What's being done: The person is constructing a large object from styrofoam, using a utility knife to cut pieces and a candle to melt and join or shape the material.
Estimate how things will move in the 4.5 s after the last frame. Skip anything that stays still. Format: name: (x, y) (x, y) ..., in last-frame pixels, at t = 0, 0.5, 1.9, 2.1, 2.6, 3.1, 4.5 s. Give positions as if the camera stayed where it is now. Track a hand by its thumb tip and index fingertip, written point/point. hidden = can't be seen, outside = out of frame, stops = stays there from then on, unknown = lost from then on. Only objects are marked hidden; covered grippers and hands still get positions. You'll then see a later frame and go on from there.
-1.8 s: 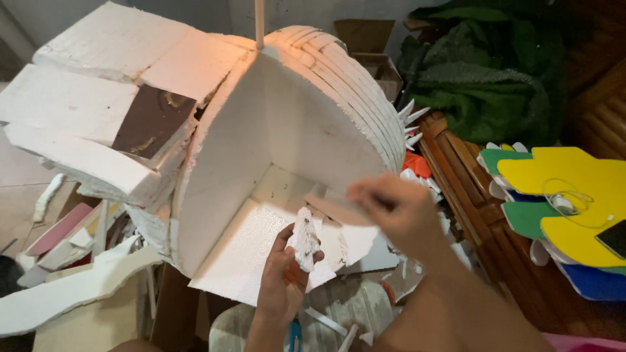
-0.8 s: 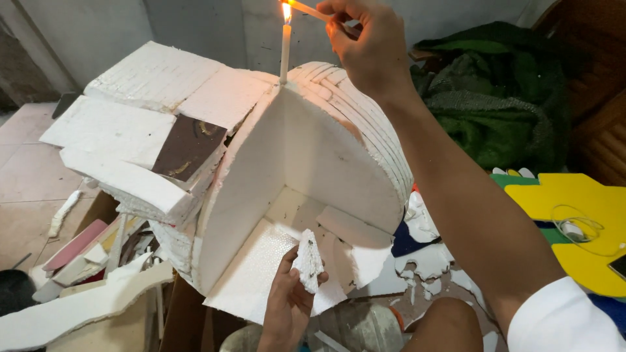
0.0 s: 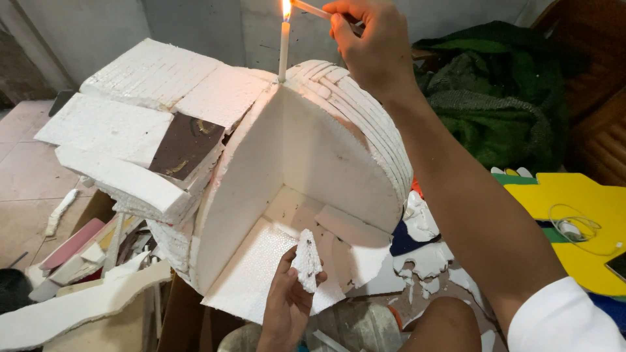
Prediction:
small white styrofoam piece: (307, 260) (307, 261) (307, 263) (304, 262) (297, 259) (312, 281) (314, 286)
translucent glue stick with burnt tip: (315, 11) (314, 12) (313, 10) (315, 23) (351, 218) (372, 291) (345, 258)
left hand: (294, 272)/(301, 246) (294, 273)/(302, 246) (294, 275)/(302, 249) (292, 274)/(299, 248) (285, 277)/(290, 244) (300, 302)/(297, 257) (300, 301)/(303, 261)
right hand: (337, 21)/(325, 12) (335, 21)/(323, 12) (337, 22)/(325, 10) (341, 36)/(329, 24) (377, 221)/(367, 206) (402, 304)/(384, 278) (370, 267)/(355, 258)

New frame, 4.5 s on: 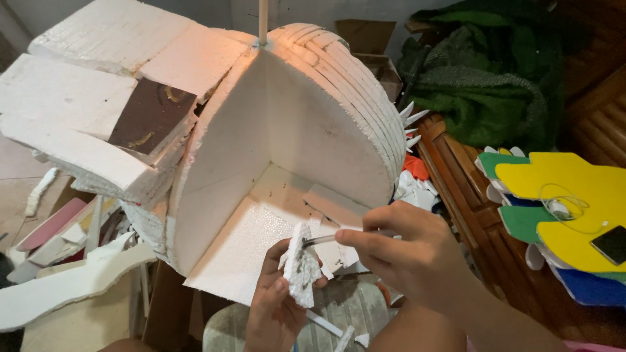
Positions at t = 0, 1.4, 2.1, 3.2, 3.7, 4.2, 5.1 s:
small white styrofoam piece: (300, 266) (325, 230) (336, 233) stops
translucent glue stick with burnt tip: (333, 238) (426, 228) (419, 248) (423, 252) (422, 253) (420, 254) (375, 229)
left hand: (285, 281)/(289, 240) (335, 244)/(323, 221) (344, 244)/(330, 227) (337, 254)/(338, 224) (335, 251)/(334, 225) (333, 253)/(337, 227) (341, 245)/(337, 228)
right hand: (359, 248)/(343, 238) (438, 241)/(434, 227) (431, 259)/(427, 247) (431, 257)/(426, 251) (427, 258)/(424, 251) (427, 260)/(424, 254) (365, 232)/(364, 241)

